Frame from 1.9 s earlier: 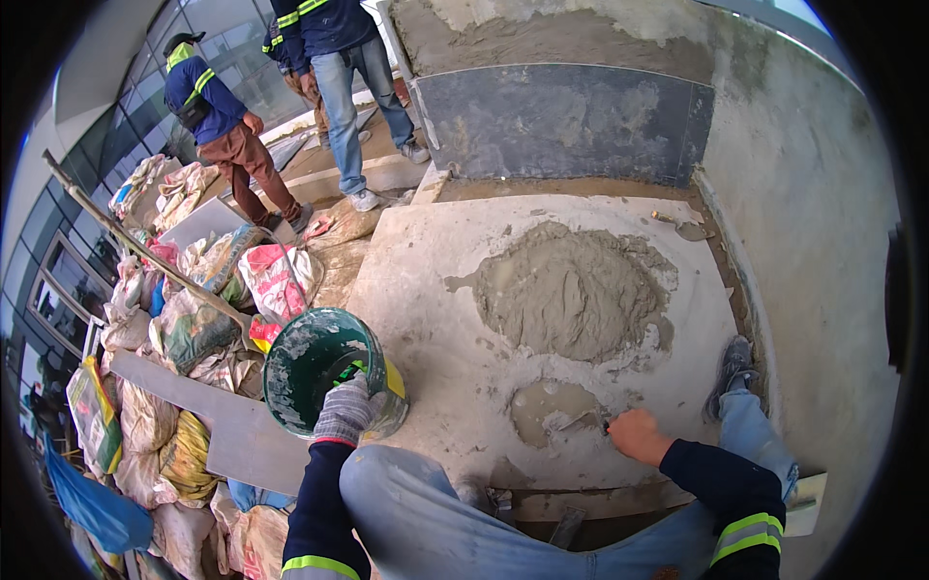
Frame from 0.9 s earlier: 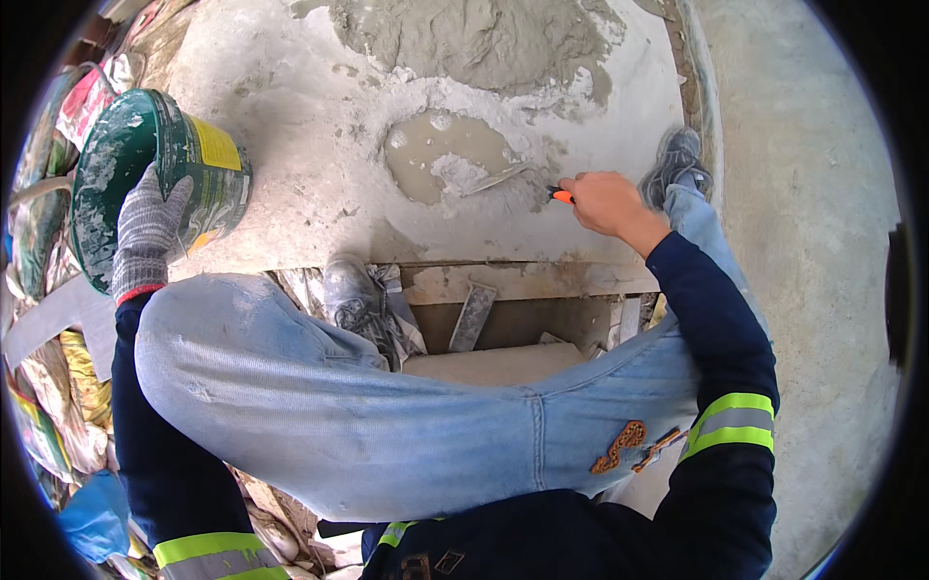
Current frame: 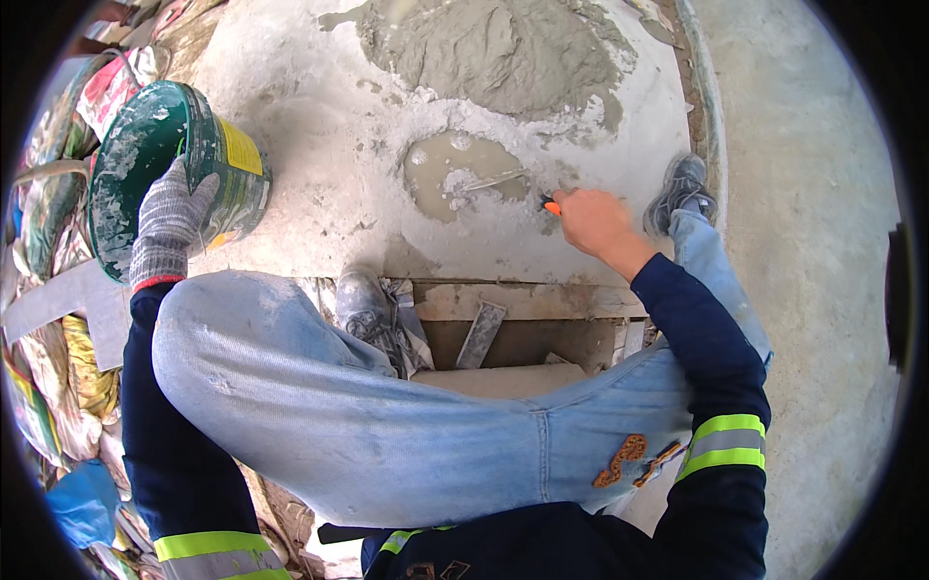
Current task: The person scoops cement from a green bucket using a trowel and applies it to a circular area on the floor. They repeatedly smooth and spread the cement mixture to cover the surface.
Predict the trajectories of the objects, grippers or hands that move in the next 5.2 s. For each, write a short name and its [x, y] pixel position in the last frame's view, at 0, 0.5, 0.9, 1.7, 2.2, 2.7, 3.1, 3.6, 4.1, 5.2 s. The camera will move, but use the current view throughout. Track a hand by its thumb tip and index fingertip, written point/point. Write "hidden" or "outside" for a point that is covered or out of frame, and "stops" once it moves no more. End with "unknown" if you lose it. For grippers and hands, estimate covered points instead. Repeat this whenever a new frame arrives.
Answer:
trowel with orange and black handle: [520, 184] [513, 171] [511, 178] [464, 159] [476, 174] [483, 141] [469, 170] [540, 161] [574, 203] [547, 185]
right hand: [572, 217]/[570, 210] [564, 213]/[563, 203] [563, 218]/[564, 207] [508, 204]/[499, 179] [526, 215]/[514, 193] [524, 190]/[515, 166] [515, 210]/[501, 181] [596, 209]/[589, 187] [634, 238]/[623, 219] [609, 222]/[598, 201]

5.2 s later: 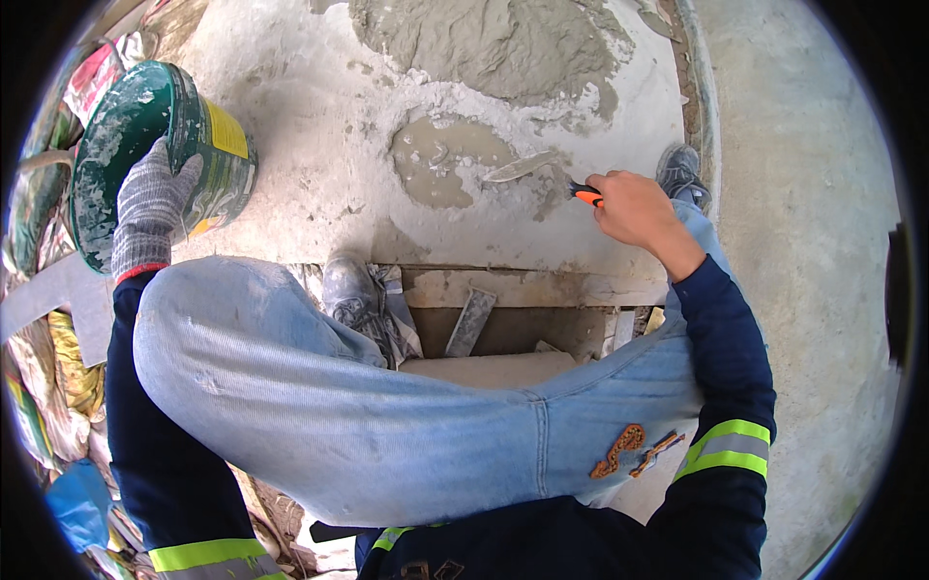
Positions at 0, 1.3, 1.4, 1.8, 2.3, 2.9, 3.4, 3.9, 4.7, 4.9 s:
trowel with orange and black handle: [546, 170] [524, 209] [521, 212] [519, 186] [515, 191] [511, 185] [494, 213] [496, 192] [551, 194] [531, 203]
right hand: [607, 210]/[597, 188] [583, 246]/[575, 226] [577, 250]/[572, 231] [575, 230]/[574, 212] [562, 233]/[564, 222] [563, 227]/[563, 215] [548, 250]/[546, 239] [542, 230]/[539, 222] [607, 229]/[596, 215] [583, 235]/[573, 224]

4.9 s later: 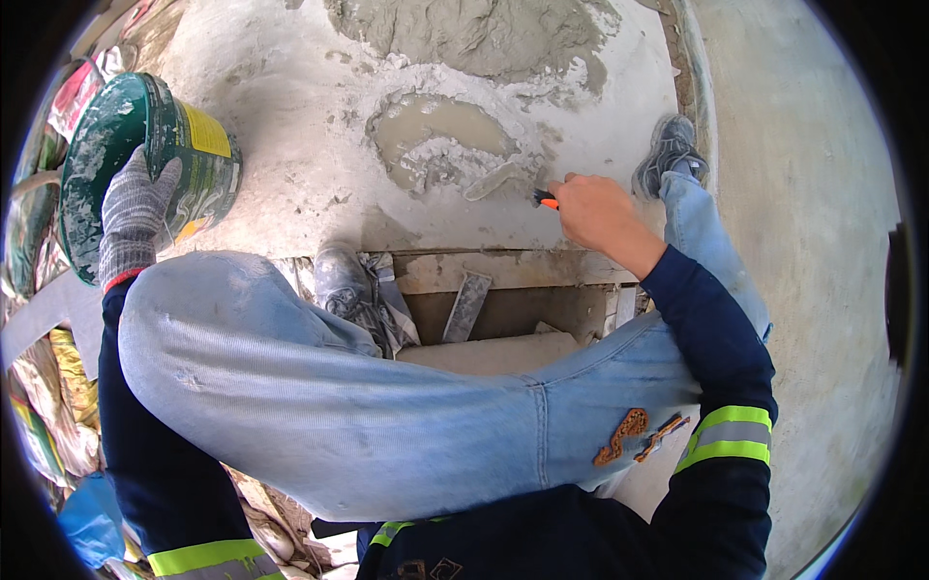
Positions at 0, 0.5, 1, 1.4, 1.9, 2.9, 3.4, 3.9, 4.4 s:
trowel with orange and black handle: [520, 180] [518, 151] [543, 149] [534, 142] [531, 142] [703, 101] [727, 157] [738, 154] [676, 96]
small green cup: hidden hidden [169, 171] [178, 168] [192, 153] [384, 130] [407, 148] [395, 157] [423, 122]
left hand: [173, 162]/[144, 148] [174, 161]/[153, 151] [144, 161]/[147, 149] [171, 173]/[177, 170] [184, 155]/[187, 155] [368, 135]/[362, 123] [394, 146]/[390, 147] [399, 144]/[393, 137] [406, 135]/[396, 119]
right hand: [576, 210]/[565, 199] [568, 188]/[564, 172] [609, 202]/[600, 172] [594, 196]/[587, 166] [592, 196]/[586, 164] [717, 162]/[711, 156] [721, 217]/[721, 211] [729, 224]/[730, 221] [686, 156]/[681, 149]

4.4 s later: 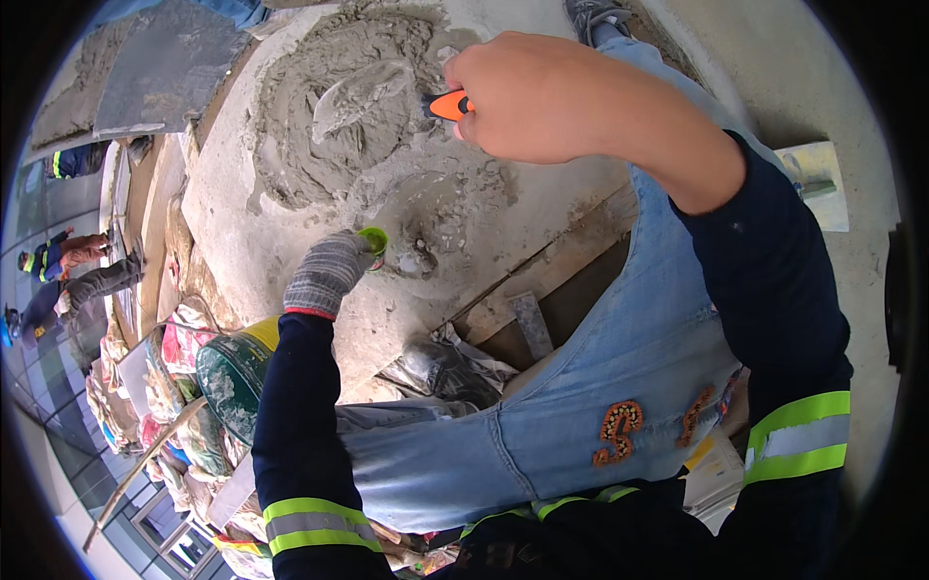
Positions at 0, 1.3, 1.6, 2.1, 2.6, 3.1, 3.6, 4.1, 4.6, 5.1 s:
trowel with orange and black handle: [399, 96] [416, 201] [393, 213] [412, 213] [439, 286] [444, 251] [390, 232] [419, 246] [385, 218] [426, 228]
small green cup: [370, 244] [256, 390] hidden hidden hidden hidden hidden hidden hidden hidden
left hand: [369, 261]/[359, 252] [264, 387]/[265, 384] [254, 388]/[256, 389] [254, 386]/[259, 391] [255, 388]/[259, 394] [257, 387]/[261, 391] stops
right hand: [477, 120]/[483, 105] [470, 222]/[454, 194] [436, 236]/[436, 212] [456, 223]/[453, 201] [479, 273]/[463, 260] [485, 241]/[472, 228] [432, 240]/[432, 221] [457, 239]/[445, 221] [424, 230]/[436, 213] [470, 223]/[457, 206]

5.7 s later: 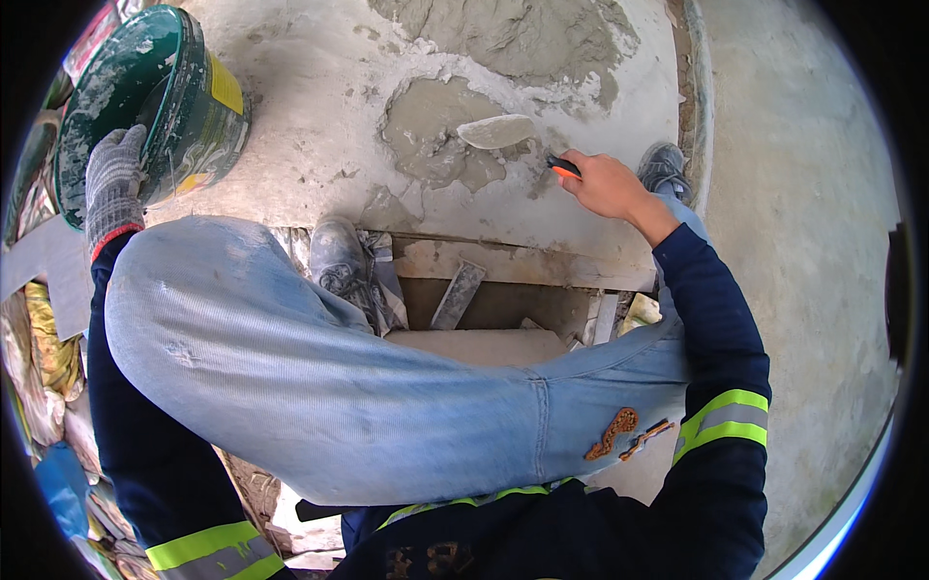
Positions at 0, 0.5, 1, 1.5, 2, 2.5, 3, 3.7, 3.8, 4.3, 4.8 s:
trowel with orange and black handle: [525, 142] [525, 188] [515, 151] [550, 130] [545, 169] [528, 147] [517, 129] [515, 145] [511, 146] [435, 234] [435, 204]
right hand: [568, 184]/[566, 166] [562, 223]/[566, 214] [549, 185]/[552, 174] [576, 171]/[580, 164] [580, 202]/[587, 189] [565, 177]/[574, 170] [552, 165]/[561, 154] [546, 188]/[564, 178] [541, 189]/[558, 178] [478, 242]/[474, 219] [480, 219]/[475, 201]

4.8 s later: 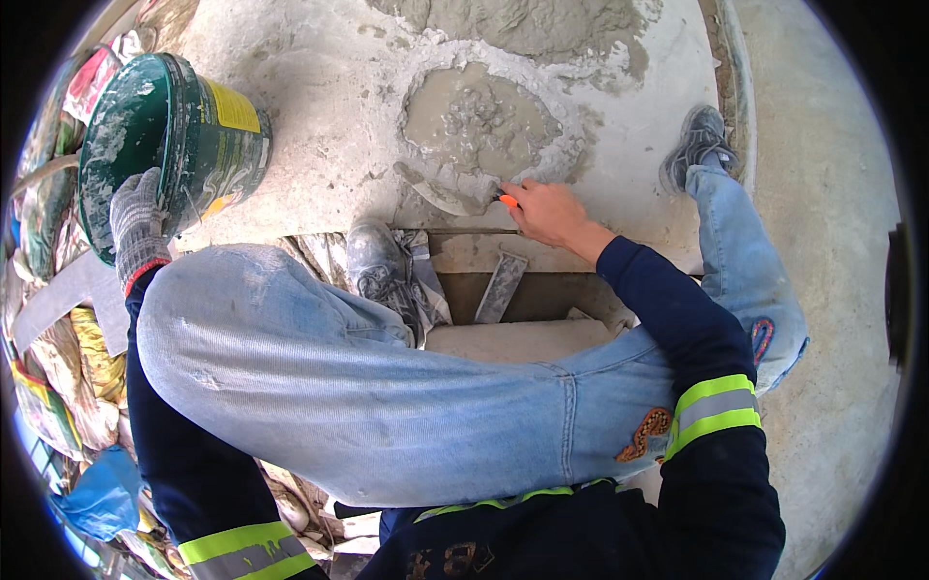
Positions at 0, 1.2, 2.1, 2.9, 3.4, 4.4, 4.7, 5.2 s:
trowel with orange and black handle: [467, 197] [485, 185] [405, 181] [388, 165] [402, 166] [367, 154] [451, 218] [468, 160]
right hand: [514, 209]/[509, 190] [535, 194]/[530, 175] [450, 214]/[454, 191] [421, 206]/[432, 185] [423, 215]/[437, 192] [402, 198]/[417, 179] [495, 232]/[498, 213] [516, 183]/[524, 169]

